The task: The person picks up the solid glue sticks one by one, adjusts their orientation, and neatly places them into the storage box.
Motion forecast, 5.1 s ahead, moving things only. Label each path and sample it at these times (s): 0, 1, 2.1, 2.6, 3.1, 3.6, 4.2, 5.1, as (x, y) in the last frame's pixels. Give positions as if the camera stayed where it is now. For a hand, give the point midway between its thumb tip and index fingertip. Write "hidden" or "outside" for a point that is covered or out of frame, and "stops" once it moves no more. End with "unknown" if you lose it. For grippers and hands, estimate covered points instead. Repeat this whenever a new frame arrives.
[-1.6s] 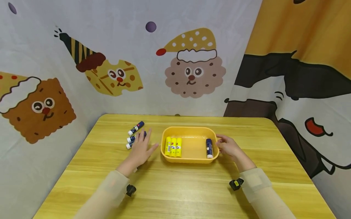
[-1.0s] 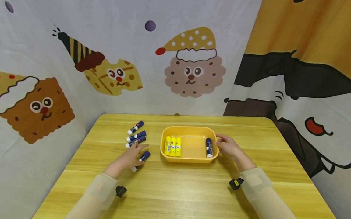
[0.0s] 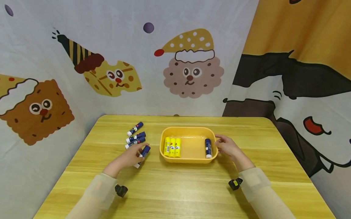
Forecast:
blue glue stick with white base: (142, 156) (148, 142) (173, 139) (186, 142) (195, 146) (200, 147) (201, 147) (203, 149)
left hand: (147, 151) (150, 136) (176, 133) (189, 136) (198, 140) (202, 142) stops

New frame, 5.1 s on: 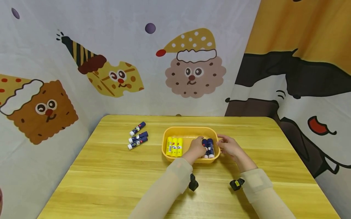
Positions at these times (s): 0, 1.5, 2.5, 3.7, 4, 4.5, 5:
blue glue stick with white base: (138, 128) (138, 128) (138, 128) (137, 126) (135, 118) (147, 122) (148, 126)
left hand: (205, 144) (163, 124) (138, 126) (134, 127) (132, 119) (145, 119) (146, 124)

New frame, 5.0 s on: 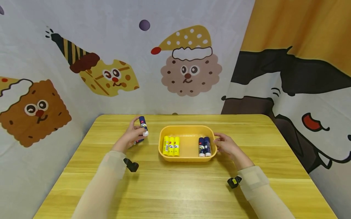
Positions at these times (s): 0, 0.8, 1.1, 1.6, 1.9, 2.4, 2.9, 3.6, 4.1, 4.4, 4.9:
blue glue stick with white base: (144, 126) (147, 126) (151, 126) (165, 128) (174, 132) (185, 139) (191, 142) (194, 146) stops
left hand: (142, 123) (148, 122) (153, 122) (168, 124) (178, 127) (190, 135) (196, 141) (198, 144) (196, 142) (195, 142) (189, 133)

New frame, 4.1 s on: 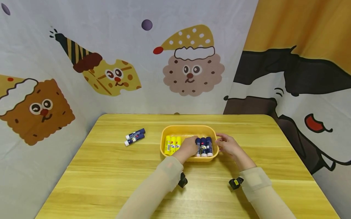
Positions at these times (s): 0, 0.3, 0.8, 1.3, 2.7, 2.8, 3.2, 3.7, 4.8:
blue glue stick with white base: (135, 134) (135, 134) (135, 134) (135, 134) (137, 133) (137, 133) (136, 131) (133, 127) (147, 123)
left hand: (198, 141) (197, 142) (191, 133) (167, 120) (137, 133) (137, 133) (136, 131) (132, 126) (146, 117)

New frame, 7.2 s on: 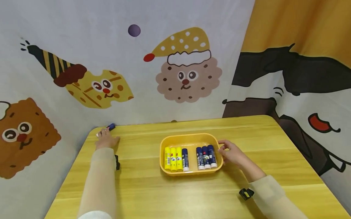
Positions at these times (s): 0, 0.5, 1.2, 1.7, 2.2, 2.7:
blue glue stick with white base: (106, 130) (112, 135) (127, 172) (131, 192) (158, 177) hidden
left hand: (112, 133) (110, 136) (125, 143) (135, 143) (156, 139) unknown

